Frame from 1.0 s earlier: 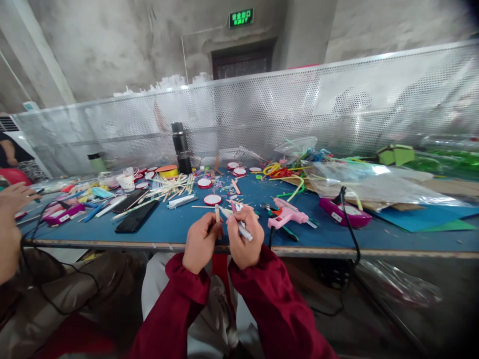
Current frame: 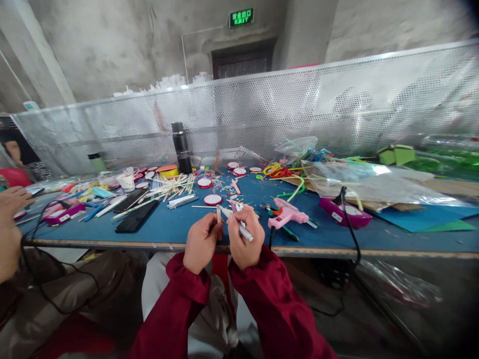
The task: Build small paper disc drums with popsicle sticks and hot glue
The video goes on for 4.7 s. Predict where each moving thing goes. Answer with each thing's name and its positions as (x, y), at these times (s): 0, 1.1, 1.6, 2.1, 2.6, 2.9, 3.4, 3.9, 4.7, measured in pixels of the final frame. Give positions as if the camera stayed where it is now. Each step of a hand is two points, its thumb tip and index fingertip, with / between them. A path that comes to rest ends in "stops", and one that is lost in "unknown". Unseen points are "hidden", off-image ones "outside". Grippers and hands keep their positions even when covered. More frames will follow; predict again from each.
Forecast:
right hand: (233, 217)/(232, 223) (232, 220)/(231, 226) (234, 217)/(233, 224) (232, 217)/(231, 224) (234, 215)/(231, 211) (225, 214)/(226, 208) (226, 215)/(227, 211) (236, 214)/(235, 208) (232, 216)/(232, 220)

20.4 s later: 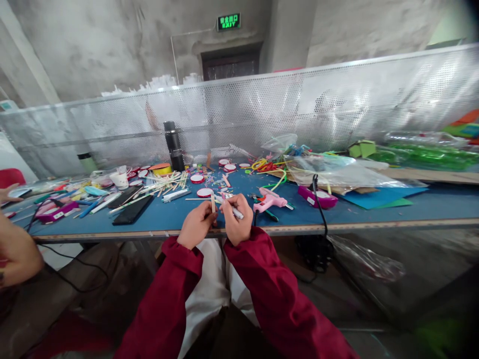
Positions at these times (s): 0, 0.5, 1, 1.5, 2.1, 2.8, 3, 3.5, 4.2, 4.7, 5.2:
small wooden popsicle stick: (213, 204) (212, 204) (213, 205) (213, 204) (214, 204) (212, 202) (212, 202) (203, 195) (210, 194) stops
white marker with grey barrel: (232, 208) (231, 207) (231, 208) (230, 207) (231, 207) (237, 205) (223, 192) (216, 184) (222, 201) (220, 204) (223, 200)
left hand: (216, 214)/(219, 212) (216, 215)/(219, 212) (216, 214)/(219, 212) (216, 214)/(218, 213) (217, 214)/(218, 213) (216, 214)/(218, 212) (216, 213)/(217, 212) (209, 199)/(210, 206) (218, 198)/(218, 203) stops
right hand: (226, 200)/(225, 207) (227, 199)/(226, 205) (226, 200)/(225, 206) (225, 200)/(224, 206) (226, 200)/(225, 207) (235, 199)/(233, 199) (235, 200)/(232, 191) (219, 198)/(221, 187) (232, 194)/(233, 198) (228, 210)/(231, 211) (230, 208)/(232, 209)

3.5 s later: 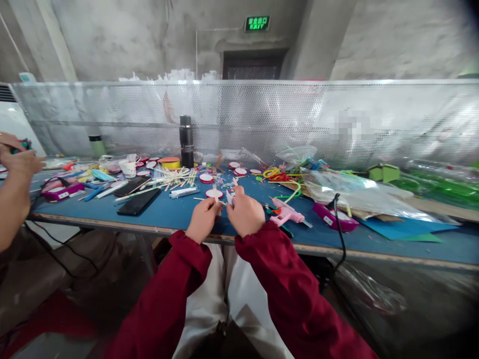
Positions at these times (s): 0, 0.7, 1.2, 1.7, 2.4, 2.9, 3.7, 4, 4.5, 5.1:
small wooden popsicle stick: (216, 197) (222, 197) (222, 195) (224, 196) (235, 195) (226, 195) (220, 202) (223, 202) (217, 204) (219, 199)
white marker with grey barrel: (237, 189) (240, 208) (236, 211) (240, 207) (244, 211) (244, 211) (244, 211) (244, 211) (244, 211) hidden
white marker with purple end: (249, 211) (249, 211) (249, 211) (249, 211) (249, 211) (248, 212) (249, 209) (250, 207) (267, 211) (243, 209)
left hand: (221, 202)/(221, 210) (231, 202)/(229, 208) (231, 200)/(230, 206) (233, 201)/(231, 206) (244, 201)/(240, 207) (235, 202)/(234, 206) (226, 208)/(226, 218) (230, 208)/(227, 217) (223, 207)/(221, 205) (229, 206)/(225, 207)
right hand: (232, 203)/(234, 191) (246, 200)/(246, 204) (238, 217)/(241, 217) (241, 215)/(243, 216) (259, 210)/(255, 214) (253, 212)/(249, 213) (250, 211)/(248, 216) (244, 210)/(245, 215) (263, 208)/(261, 208) (238, 208)/(232, 201)

